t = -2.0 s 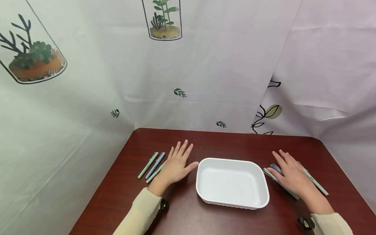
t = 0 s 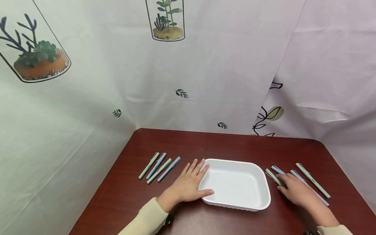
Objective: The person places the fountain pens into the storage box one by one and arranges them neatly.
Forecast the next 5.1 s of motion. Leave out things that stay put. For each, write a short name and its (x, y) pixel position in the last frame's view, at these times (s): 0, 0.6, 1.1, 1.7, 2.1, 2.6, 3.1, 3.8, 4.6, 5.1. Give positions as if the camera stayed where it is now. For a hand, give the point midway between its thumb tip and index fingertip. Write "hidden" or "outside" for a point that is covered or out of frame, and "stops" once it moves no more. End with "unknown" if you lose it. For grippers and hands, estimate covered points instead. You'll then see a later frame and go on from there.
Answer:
light green fountain pen: (280, 183) (280, 182) (278, 181) (270, 177) (262, 176) (247, 175) (236, 177) (223, 179) (209, 180) (206, 179)
right hand: (277, 184) (279, 182) (273, 179) (266, 172) (257, 171) (243, 171) (231, 173) (219, 176) (205, 178) (202, 180)

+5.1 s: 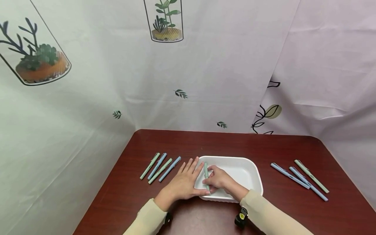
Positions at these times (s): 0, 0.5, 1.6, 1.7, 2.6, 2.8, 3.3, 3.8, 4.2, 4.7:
right hand: (203, 179) (202, 180) (215, 179) (218, 178) (248, 170) (255, 169) (271, 171) (277, 174) (279, 175) (279, 177)

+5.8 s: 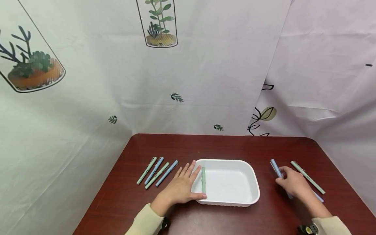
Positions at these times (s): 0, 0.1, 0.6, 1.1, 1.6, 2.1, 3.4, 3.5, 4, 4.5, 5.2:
light blue fountain pen: (281, 178) (281, 177) (274, 172) (264, 172) (255, 172) (244, 174) (230, 179) (229, 179) (224, 181) (220, 182) (214, 182)
right hand: (279, 176) (279, 175) (274, 169) (263, 168) (253, 167) (243, 169) (227, 174) (226, 175) (221, 177) (217, 179) (211, 180)

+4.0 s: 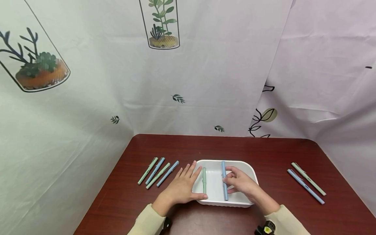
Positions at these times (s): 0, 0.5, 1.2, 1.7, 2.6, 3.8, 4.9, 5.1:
light blue fountain pen: (225, 181) (221, 182) (215, 183) (212, 183) (210, 183) stops
right hand: (222, 177) (218, 179) (212, 181) (209, 182) (207, 183) (213, 181) (237, 173) (243, 172)

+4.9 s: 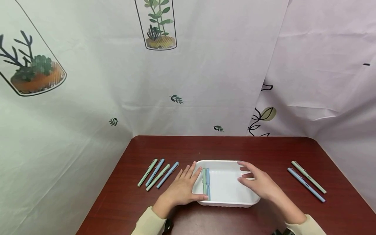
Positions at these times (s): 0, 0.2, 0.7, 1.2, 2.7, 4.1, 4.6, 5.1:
light blue fountain pen: (306, 185) (306, 185) (306, 185) (306, 185) (306, 185) (298, 176) (297, 178) (292, 179)
right hand: (236, 173) (243, 172) (257, 172) (269, 173) (290, 180) (298, 182) (298, 182) (294, 183)

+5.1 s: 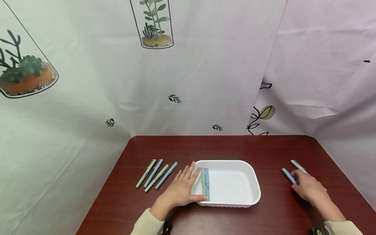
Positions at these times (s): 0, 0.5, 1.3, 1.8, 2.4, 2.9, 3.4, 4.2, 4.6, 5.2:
light blue fountain pen: (294, 181) (285, 180) (265, 181) (256, 180) (246, 181) (239, 183) (232, 183) (223, 184) (219, 184) (214, 185)
right hand: (294, 182) (282, 174) (261, 174) (251, 172) (241, 173) (234, 176) (227, 176) (219, 180) (215, 180) (212, 183)

